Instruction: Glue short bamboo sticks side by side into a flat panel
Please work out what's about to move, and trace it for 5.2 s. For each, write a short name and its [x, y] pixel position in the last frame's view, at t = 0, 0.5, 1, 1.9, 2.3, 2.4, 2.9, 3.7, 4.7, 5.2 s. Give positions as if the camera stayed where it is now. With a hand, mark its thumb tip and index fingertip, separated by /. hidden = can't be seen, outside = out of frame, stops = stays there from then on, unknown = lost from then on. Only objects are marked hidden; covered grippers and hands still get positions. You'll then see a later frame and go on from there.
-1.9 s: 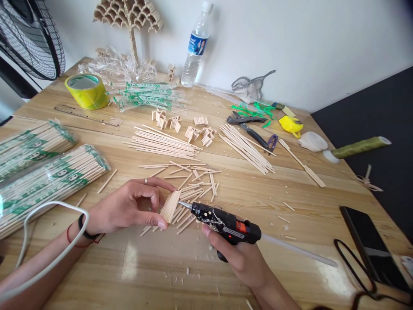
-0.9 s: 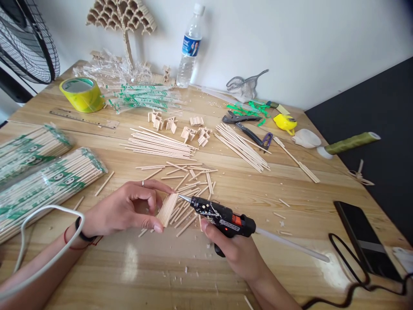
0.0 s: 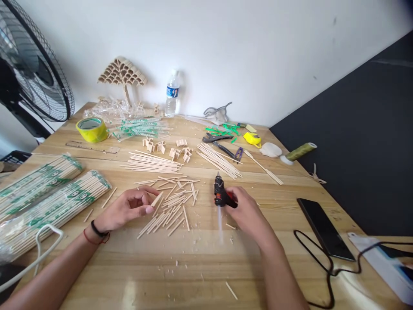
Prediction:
flat bamboo stick panel: [157, 201] [140, 209] [136, 200] [153, 253] stops
left hand: [156, 208]/[143, 213] [139, 221]/[125, 222] [138, 210]/[126, 215] [156, 264]/[156, 257] [156, 265]/[161, 247] [157, 266]/[164, 244] [155, 261]/[159, 249] [155, 260]/[162, 246] [157, 269]/[160, 244] [156, 248]/[159, 233]
right hand: [222, 202]/[222, 194] [164, 229]/[168, 219] [144, 229]/[147, 221] [157, 282]/[169, 252] [154, 275]/[163, 238] [154, 276]/[163, 237] [162, 266]/[164, 237] [161, 269]/[166, 231] [162, 268]/[165, 230] [161, 266]/[163, 235]

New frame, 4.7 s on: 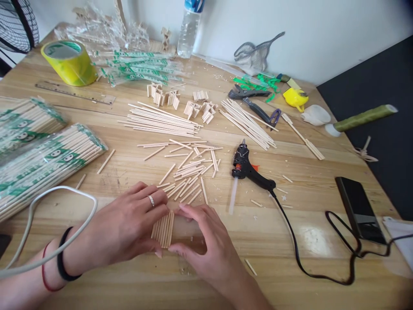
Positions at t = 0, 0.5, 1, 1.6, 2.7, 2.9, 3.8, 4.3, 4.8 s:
flat bamboo stick panel: [163, 230] [163, 229] [163, 228] [163, 230] [176, 245] [175, 246] [177, 246] [180, 247] [177, 236]
short bamboo stick: [171, 229] [171, 229] [171, 229] [171, 230] [188, 248] [187, 249] [189, 248] [193, 251] [187, 242]
left hand: [168, 246]/[170, 219] [165, 223]/[168, 207] [166, 223]/[167, 209] [158, 237]/[164, 218] [173, 266]/[187, 218] [175, 269]/[186, 218] [174, 271]/[185, 218] [166, 259]/[190, 215] [181, 248]/[188, 245]
right hand: [172, 242]/[178, 205] [172, 241]/[175, 211] [172, 237]/[174, 211] [167, 247]/[172, 208] [172, 280]/[185, 220] [172, 282]/[185, 221] [171, 284]/[181, 216] [175, 283]/[185, 219] [173, 261]/[180, 215]

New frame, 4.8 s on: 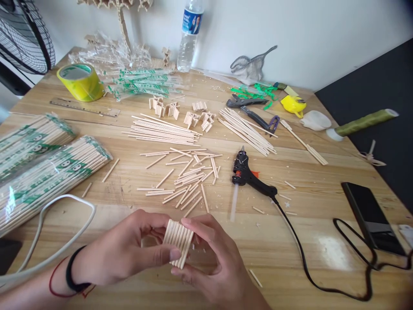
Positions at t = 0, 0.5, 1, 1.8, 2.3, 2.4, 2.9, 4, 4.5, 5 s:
flat bamboo stick panel: [177, 242] [176, 235] [182, 254] [180, 256] [181, 251] [179, 247] [170, 236] [204, 194] [204, 207] [204, 209]
left hand: [181, 254]/[188, 252] [171, 233]/[185, 236] [173, 245]/[190, 247] [180, 259]/[185, 260] [178, 250]/[180, 257] [176, 248]/[180, 256] [170, 236]/[178, 248] [207, 187]/[197, 183] [207, 202]/[202, 191] [215, 210]/[213, 188]
right hand: [174, 268]/[180, 221] [180, 258]/[185, 219] [179, 268]/[180, 249] [189, 257]/[190, 261] [203, 257]/[200, 260] [208, 260]/[203, 261] [208, 236]/[205, 246] [269, 190]/[249, 198] [377, 159]/[329, 164] [347, 195]/[326, 204]

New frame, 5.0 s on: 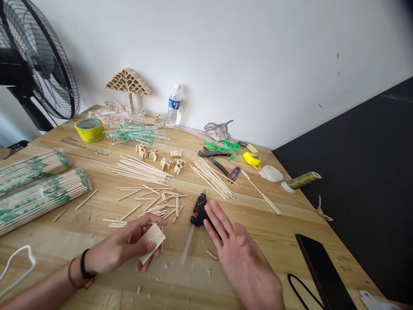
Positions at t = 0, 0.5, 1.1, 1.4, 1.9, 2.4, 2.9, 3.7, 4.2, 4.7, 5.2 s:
black hot glue gun: [201, 212] [201, 212] [201, 212] [201, 212] [204, 216] [217, 211] [222, 229] [211, 256] [211, 259] [204, 268] [209, 272]
flat bamboo stick panel: [152, 242] [158, 254] [157, 259] [156, 258] [155, 244] [156, 252] [156, 274] [161, 248] [160, 244] [161, 248] [161, 248]
left hand: [158, 243]/[167, 225] [162, 261]/[158, 262] [162, 263]/[159, 266] [161, 264]/[166, 255] [159, 248]/[164, 228] [147, 288]/[169, 227] [149, 296]/[170, 272] [162, 280]/[168, 236] [164, 274]/[166, 234] [164, 278]/[166, 236] [164, 279]/[167, 236]
right hand: [241, 239]/[235, 246] [186, 259]/[186, 239] [243, 249]/[237, 265] [223, 239]/[216, 260] [210, 226]/[211, 210] [222, 222]/[220, 211] [225, 244]/[212, 235] [201, 270]/[196, 277] [196, 273]/[202, 281] [188, 285]/[202, 289] [192, 290]/[194, 279]

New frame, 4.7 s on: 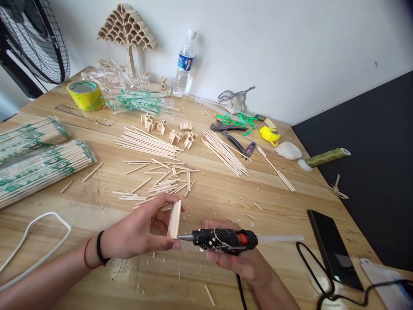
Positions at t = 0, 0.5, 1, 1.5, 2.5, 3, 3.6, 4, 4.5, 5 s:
black hot glue gun: [224, 240] [224, 242] [225, 241] [227, 242] [226, 240] [227, 238] [226, 234] [226, 232] [227, 231] [228, 230]
left hand: [180, 247]/[179, 209] [180, 249]/[180, 209] [180, 250]/[180, 210] [180, 250]/[181, 210] [180, 251]/[180, 211] [180, 252]/[180, 212] [179, 252]/[180, 212] [179, 254]/[181, 212] stops
right hand: [207, 255]/[218, 257] [206, 257]/[207, 247] [210, 256]/[208, 231] [212, 256]/[208, 233] [213, 254]/[209, 230] [210, 247]/[208, 247] [209, 244]/[207, 237] [210, 242]/[206, 229] [209, 239]/[208, 231] [209, 235]/[210, 240]

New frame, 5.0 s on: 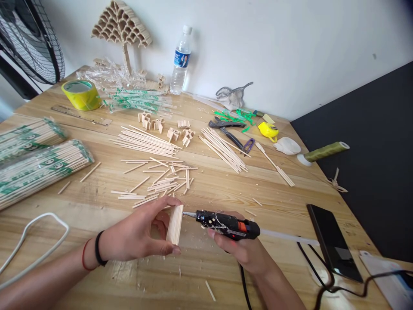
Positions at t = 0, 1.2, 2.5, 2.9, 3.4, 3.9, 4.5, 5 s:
black hot glue gun: [227, 226] [228, 223] [197, 174] [194, 173] [209, 173] [224, 216] [212, 231] [208, 234]
short bamboo stick: hidden [188, 179] [183, 178] [182, 177] [191, 178] [193, 221] [188, 223] [184, 223]
left hand: [179, 253]/[182, 211] [179, 255]/[183, 214] [176, 258]/[180, 214] [177, 257]/[180, 214] [177, 255]/[178, 215] [182, 250]/[183, 212] [178, 242]/[186, 210] [179, 246]/[186, 214]
right hand: [208, 232]/[210, 237] [209, 230]/[209, 231] [184, 187]/[188, 172] [183, 186]/[185, 166] [187, 187]/[195, 173] [186, 238]/[193, 203] [179, 247]/[190, 209] [178, 243]/[188, 217]

